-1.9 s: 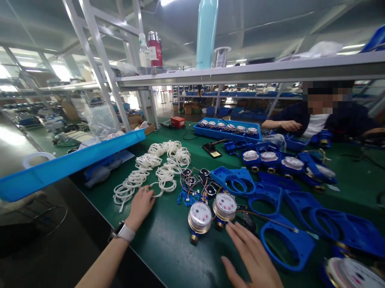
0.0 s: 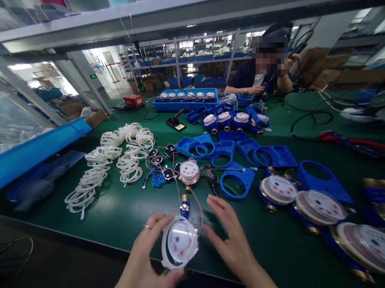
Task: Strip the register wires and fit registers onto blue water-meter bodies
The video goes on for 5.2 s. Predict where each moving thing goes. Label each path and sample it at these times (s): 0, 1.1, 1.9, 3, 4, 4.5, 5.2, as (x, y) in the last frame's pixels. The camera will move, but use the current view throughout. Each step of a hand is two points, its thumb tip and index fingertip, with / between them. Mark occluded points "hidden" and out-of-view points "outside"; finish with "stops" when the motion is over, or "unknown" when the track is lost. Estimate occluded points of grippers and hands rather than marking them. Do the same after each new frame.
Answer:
white plastic ring: (179, 242) (183, 240) (187, 239) stops
left hand: (182, 263)/(175, 217) (177, 259)/(178, 217) (179, 260)/(180, 220) (187, 254)/(175, 224) (192, 252)/(174, 225) (186, 262)/(172, 219) (188, 267)/(175, 223)
right hand: (206, 224)/(203, 202) (198, 225)/(195, 228) (206, 226)/(195, 227) (202, 232)/(189, 226) (194, 223)/(190, 226) (196, 259)/(184, 222) (198, 253)/(186, 225)

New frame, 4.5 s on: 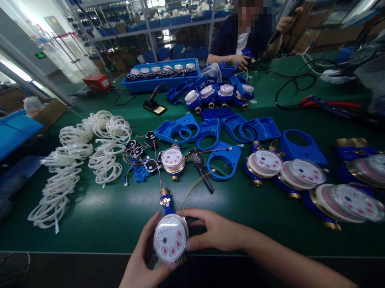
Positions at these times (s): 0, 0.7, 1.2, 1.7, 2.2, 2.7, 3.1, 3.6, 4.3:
short blue water meter: (170, 237) (170, 239) (174, 238) (175, 238) (176, 238) (177, 236) (190, 220) (195, 217) (182, 232)
white plastic ring: (170, 238) (170, 240) (174, 240) (175, 239) (176, 239) (178, 236) (194, 217) (200, 209) (183, 231)
left hand: (176, 258)/(159, 215) (179, 259)/(163, 218) (178, 262)/(161, 217) (154, 232)/(166, 220) (160, 247)/(167, 220) (172, 271)/(171, 219) (200, 260)/(182, 209) (195, 235)/(199, 202) (180, 280)/(168, 237)
right hand: (185, 254)/(171, 216) (186, 247)/(174, 217) (181, 271)/(168, 224) (159, 219)/(177, 220) (173, 227)/(178, 223) (181, 268)/(176, 224) (205, 232)/(200, 197) (198, 233)/(199, 204) (179, 263)/(174, 208)

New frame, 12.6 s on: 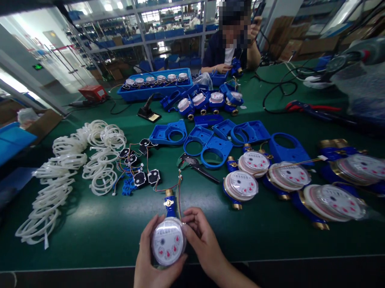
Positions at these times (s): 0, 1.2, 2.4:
short blue water meter: (168, 240) (170, 240) (159, 183)
white plastic ring: (168, 242) (173, 237) (165, 180)
left hand: (179, 249)/(155, 219) (153, 234)/(166, 220) (144, 232)/(139, 218)
right hand: (184, 225)/(183, 217) (181, 265)/(167, 222) (171, 194)/(156, 167)

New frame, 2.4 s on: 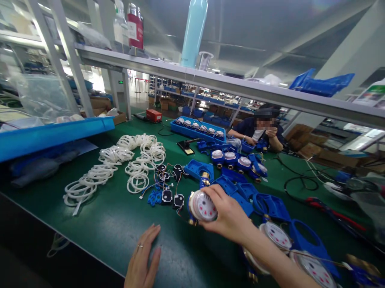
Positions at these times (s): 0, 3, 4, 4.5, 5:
short blue water meter: (203, 206) (193, 180) stops
long blue water meter: hidden (200, 256) (198, 263) (190, 264) (190, 267)
white plastic ring: hidden (138, 181) (201, 263) (196, 263) (199, 263)
left hand: (154, 249)/(158, 231) (142, 189)/(141, 190) outside/(210, 235) (193, 285)/(194, 230) (200, 283)/(193, 236)
right hand: (203, 222)/(199, 192) (197, 265)/(197, 238) (223, 251)/(214, 258) (223, 252)/(213, 252) (217, 254)/(213, 255)

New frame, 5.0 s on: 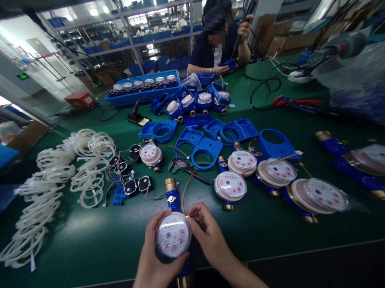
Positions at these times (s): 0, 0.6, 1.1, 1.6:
left hand: (181, 248)/(163, 214) (175, 257)/(161, 212) (158, 227)/(169, 217) (153, 229)/(165, 217)
right hand: (188, 218)/(187, 217) (180, 265)/(174, 211) (186, 260)/(172, 216) (188, 259)/(175, 205)

